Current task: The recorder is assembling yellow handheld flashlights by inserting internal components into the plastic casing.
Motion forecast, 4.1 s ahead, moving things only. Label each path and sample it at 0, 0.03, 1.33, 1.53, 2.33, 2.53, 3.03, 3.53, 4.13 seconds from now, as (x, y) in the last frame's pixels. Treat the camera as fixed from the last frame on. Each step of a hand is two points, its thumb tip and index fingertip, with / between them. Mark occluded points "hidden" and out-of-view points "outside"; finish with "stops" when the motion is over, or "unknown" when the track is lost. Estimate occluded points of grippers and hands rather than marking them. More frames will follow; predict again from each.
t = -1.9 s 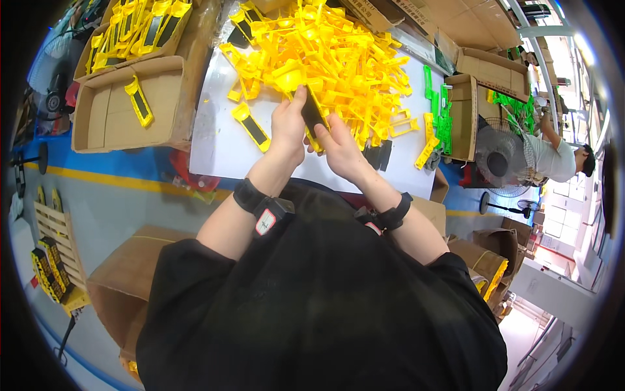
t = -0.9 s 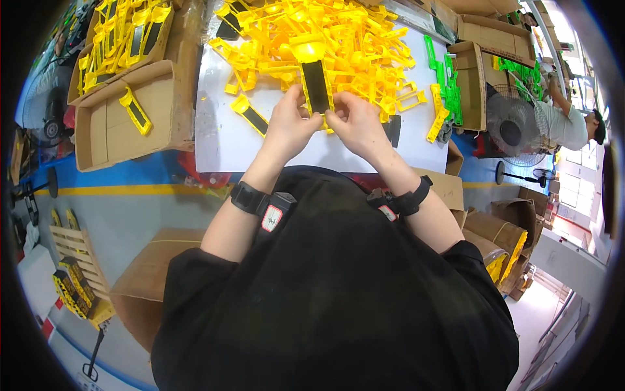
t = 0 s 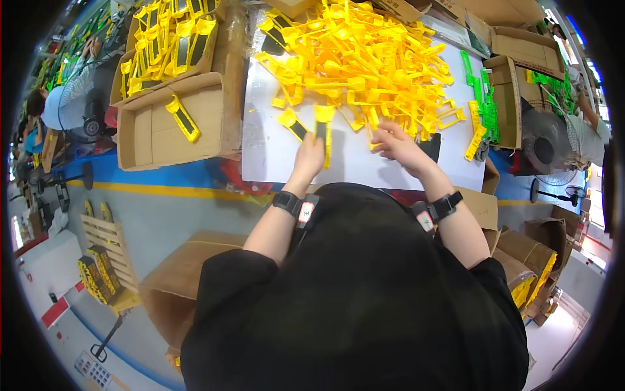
yellow flashlight casing with black panel: (322, 133) (313, 133) (180, 103) hidden hidden hidden hidden hidden hidden
yellow flashlight casing with black panel: (296, 127) (296, 127) (182, 106) hidden hidden hidden hidden hidden hidden
left hand: (328, 139)/(326, 137) (321, 138)/(316, 137) (182, 117)/(168, 103) (216, 99)/(209, 93) (295, 210)/(287, 207) (282, 194)/(275, 190) (293, 125)/(291, 108) (300, 122)/(282, 101) (291, 120)/(272, 101)
right hand: (379, 133)/(378, 131) (386, 135)/(383, 134) (406, 190)/(405, 190) (417, 191)/(418, 189) (426, 153)/(440, 149) (411, 192)/(415, 188) (356, 261)/(364, 263) (362, 284)/(363, 284) (357, 289)/(357, 290)

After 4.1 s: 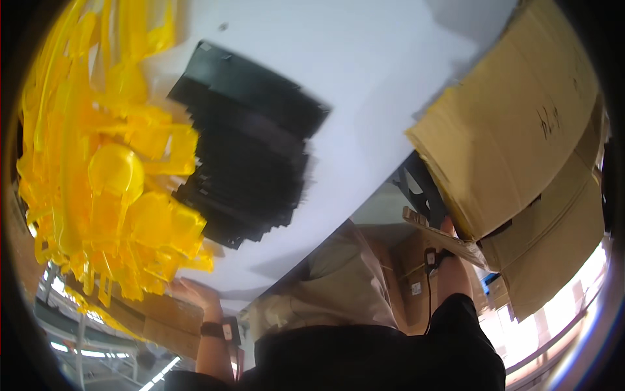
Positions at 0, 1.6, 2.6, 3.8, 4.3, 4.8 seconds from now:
left hand: (182, 276)/(164, 276) (169, 263)/(154, 262) (186, 254)/(169, 255) unknown
right hand: (447, 218)/(449, 214) (459, 212)/(462, 210) (371, 214)/(381, 209) (392, 222)/(402, 210) outside (332, 301)/(278, 233)

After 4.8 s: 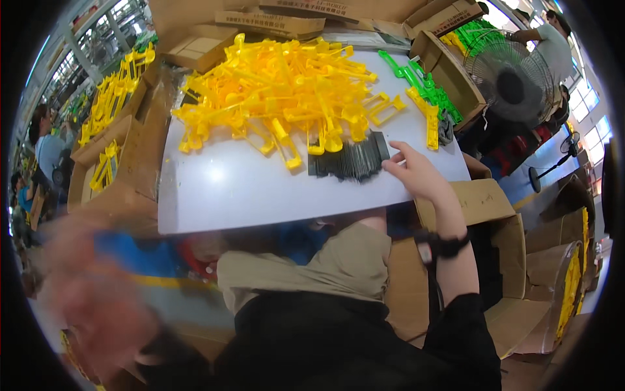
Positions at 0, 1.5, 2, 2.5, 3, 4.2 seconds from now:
yellow flashlight casing: (285, 145) (293, 167) (312, 171) (303, 173) (310, 169) (315, 166)
black rectangular solar panel: hidden (340, 171) (318, 182) (304, 183) (313, 175) (321, 174)
left hand: (97, 289)/(98, 248) (302, 163)/(303, 172) (319, 186)/(311, 183) (303, 175)/(304, 179) (315, 170)/(314, 168) (317, 165)/(321, 161)
right hand: (386, 166)/(391, 145) (339, 161)/(337, 161) (320, 177)/(324, 174) (311, 190)/(315, 180) (311, 192)/(312, 169) (310, 189)/(320, 147)

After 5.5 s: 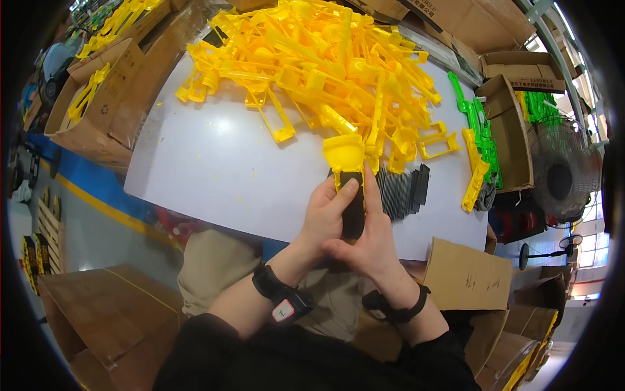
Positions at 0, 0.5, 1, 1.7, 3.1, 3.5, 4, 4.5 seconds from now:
yellow flashlight casing: (350, 190) (349, 189) (351, 185) (349, 186) (365, 184) (351, 189) (349, 190) (344, 190)
black rectangular solar panel: (353, 204) (352, 203) (354, 201) (352, 206) (362, 195) (349, 201) (349, 205) (346, 209)
left hand: (351, 180)/(363, 173) (350, 187)/(362, 181) (354, 181)/(361, 174) (351, 173)/(361, 170) (361, 193)/(357, 181) (354, 184)/(357, 183) (353, 183)/(362, 182) (348, 177)/(364, 174)
right hand: (321, 247)/(367, 165) (331, 230)/(365, 164) (325, 233)/(368, 164) (319, 239)/(369, 165) (366, 191)/(359, 182) (351, 208)/(359, 175) (345, 217)/(362, 169) (322, 248)/(362, 167)

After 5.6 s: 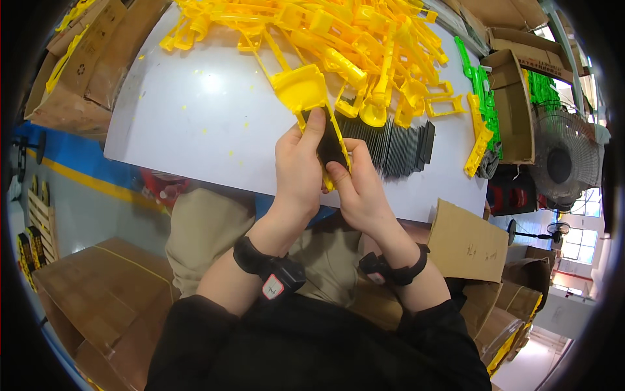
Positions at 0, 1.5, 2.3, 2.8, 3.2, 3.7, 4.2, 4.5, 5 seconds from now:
yellow flashlight casing: (318, 127) (328, 122) (336, 108) (340, 111) (345, 162) (357, 178) (360, 179) (353, 175) (380, 144)
black rectangular solar panel: (326, 140) (333, 135) (336, 115) (339, 118) (346, 143) (357, 182) (355, 181) (354, 180) (382, 151)
left hand: (313, 108)/(329, 134) (315, 96)/(336, 124) (338, 148)/(333, 127) (334, 151)/(334, 124) (318, 155)/(346, 120) (353, 159)/(349, 150) (352, 164)/(359, 151) (347, 156)/(348, 142) (347, 172)/(359, 131)
right hand: (331, 162)/(333, 149) (333, 153)/(340, 146) (350, 154)/(351, 144) (344, 157)/(353, 147) (360, 159)/(380, 130) (366, 158)/(364, 133) (366, 160)/(360, 149) (362, 161)/(356, 136) (391, 146)/(371, 131)

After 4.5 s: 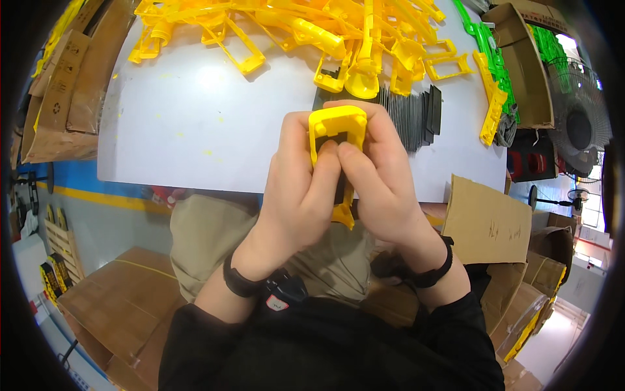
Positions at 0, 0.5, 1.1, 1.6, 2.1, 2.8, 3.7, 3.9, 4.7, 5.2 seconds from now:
yellow flashlight casing: (338, 164) (367, 121) (336, 126) (346, 182) (339, 174) (329, 149) (307, 113) (309, 109) (308, 113) (355, 148)
black rectangular solar panel: (340, 171) (371, 130) (342, 134) (345, 187) (338, 179) hidden (307, 123) (310, 116) (311, 123) (347, 165)
left hand: (327, 142)/(327, 125) (328, 163)/(328, 110) (313, 139)/(300, 107) (360, 173)/(346, 122) (355, 154)/(344, 127) (322, 160)/(294, 123) (343, 176)/(340, 136) (346, 167)/(337, 129) (341, 168)/(329, 123) (332, 161)/(349, 152)
right hand: (345, 146)/(336, 114) (380, 123)/(355, 106) (384, 171)/(370, 179) (352, 147)/(341, 145) (361, 130)/(348, 132) (370, 133)/(366, 127) (343, 149)/(334, 153) (350, 141)/(342, 148) (346, 132)/(335, 126) (373, 120)/(350, 114)

